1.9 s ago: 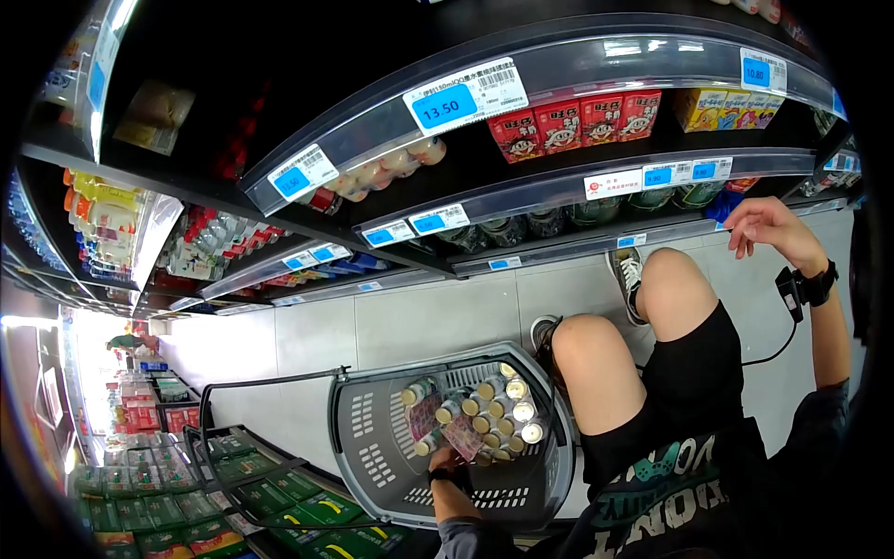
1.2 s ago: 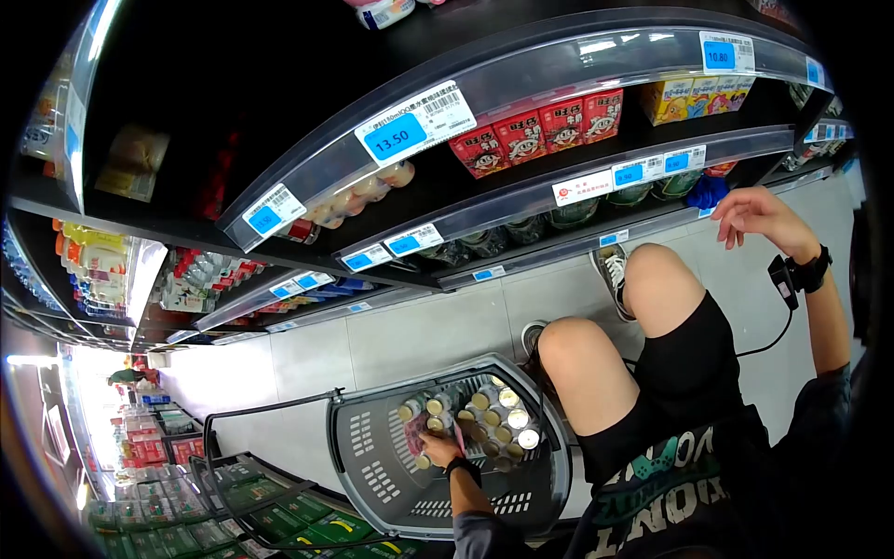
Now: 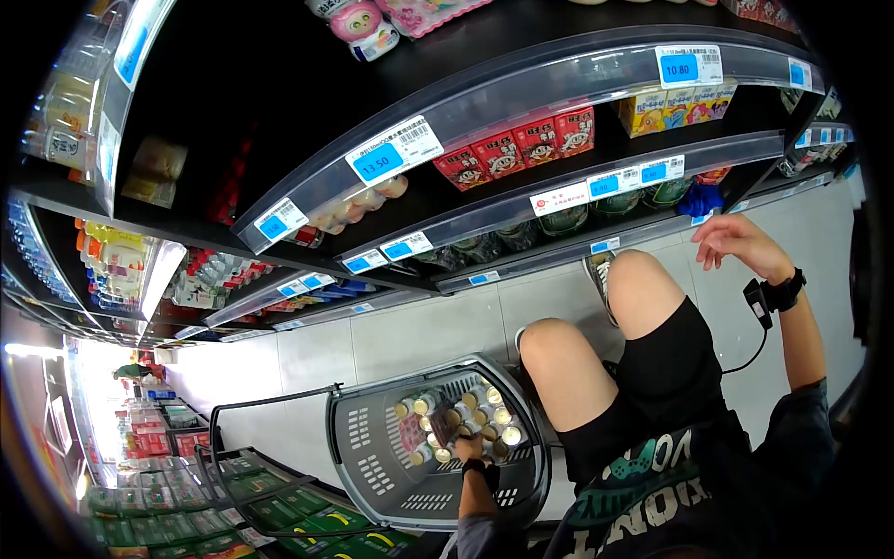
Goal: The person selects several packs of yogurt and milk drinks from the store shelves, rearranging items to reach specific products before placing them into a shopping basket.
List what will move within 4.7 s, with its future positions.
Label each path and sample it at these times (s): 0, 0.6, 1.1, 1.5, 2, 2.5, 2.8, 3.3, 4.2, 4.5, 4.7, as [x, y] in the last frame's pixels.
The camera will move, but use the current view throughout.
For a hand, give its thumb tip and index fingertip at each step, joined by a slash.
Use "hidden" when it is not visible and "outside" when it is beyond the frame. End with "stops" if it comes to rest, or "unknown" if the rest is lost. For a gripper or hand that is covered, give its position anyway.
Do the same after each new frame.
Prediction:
yogurt multipack with pink sticker sheet: [402, 18] [402, 18] [402, 18] [402, 18] [402, 18] [402, 18] [402, 18] [402, 18] outside stops
green and white milk drink multipack: [478, 418] [480, 416] [482, 409] [485, 408] [495, 408] [484, 416] [474, 423] hidden hidden hidden hidden
left hand: [483, 429]/[468, 433] [460, 419]/[444, 421] [492, 422]/[476, 427] [495, 420]/[473, 427] [495, 420]/[476, 428] [500, 414]/[478, 416] [482, 427]/[458, 425] [508, 395]/[506, 391] [510, 405]/[492, 408] [495, 413]/[480, 418] [496, 411]/[476, 419]
right hand: [713, 238]/[700, 240] [712, 239]/[702, 241] [707, 248]/[695, 249] [697, 250]/[685, 252] [689, 248]/[679, 250] [704, 243]/[692, 246] [725, 243]/[714, 245] [723, 246]/[710, 244] outside outside outside

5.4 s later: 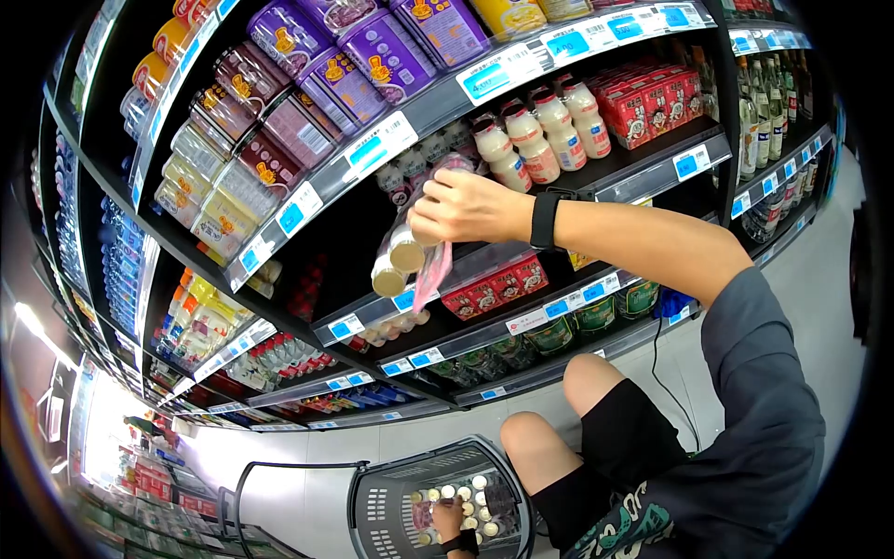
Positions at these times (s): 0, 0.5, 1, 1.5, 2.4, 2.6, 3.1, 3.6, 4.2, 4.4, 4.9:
yogurt multipack with pink sticker sheet: [422, 240] [449, 409] [452, 523] [462, 512] [486, 501] [489, 501] [491, 509] [495, 496] stops
gold-lidded cartoon yogurt four-pack: [426, 158] [426, 158] [426, 158] [426, 158] [426, 158] [426, 158] [426, 158] [426, 158] [424, 170] [424, 174] [423, 186]
left hand: [461, 495]/[454, 501] [459, 492]/[377, 489] [467, 532]/[436, 536] [472, 532]/[452, 538] [493, 508]/[478, 513] [500, 500]/[484, 507] [518, 523]/[512, 525] [491, 501]/[483, 506] unknown
right hand: [438, 216]/[433, 209] [457, 383]/[454, 378] [454, 478]/[444, 475] [465, 482]/[449, 480] [523, 416]/[512, 404] [562, 377]/[553, 359] [608, 349]/[595, 333] [472, 261]/[462, 243] unknown

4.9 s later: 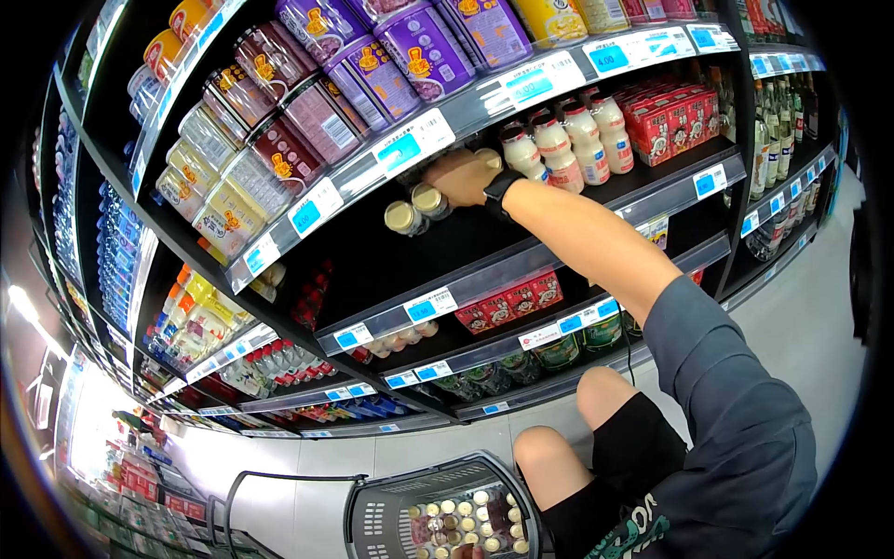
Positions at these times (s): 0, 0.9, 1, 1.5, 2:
gold-lidded cartoon yogurt four-pack: [440, 193] [424, 326] [467, 409] [564, 470] [573, 464]
left hand: [479, 549]/[473, 546] [491, 544]/[440, 537] [503, 530]/[423, 534] [549, 506]/[512, 499] [525, 504]/[517, 495]
right hand: [451, 190]/[440, 178] [457, 330]/[431, 314] [497, 398]/[479, 387] [586, 453]/[553, 426] [590, 429]/[574, 419]

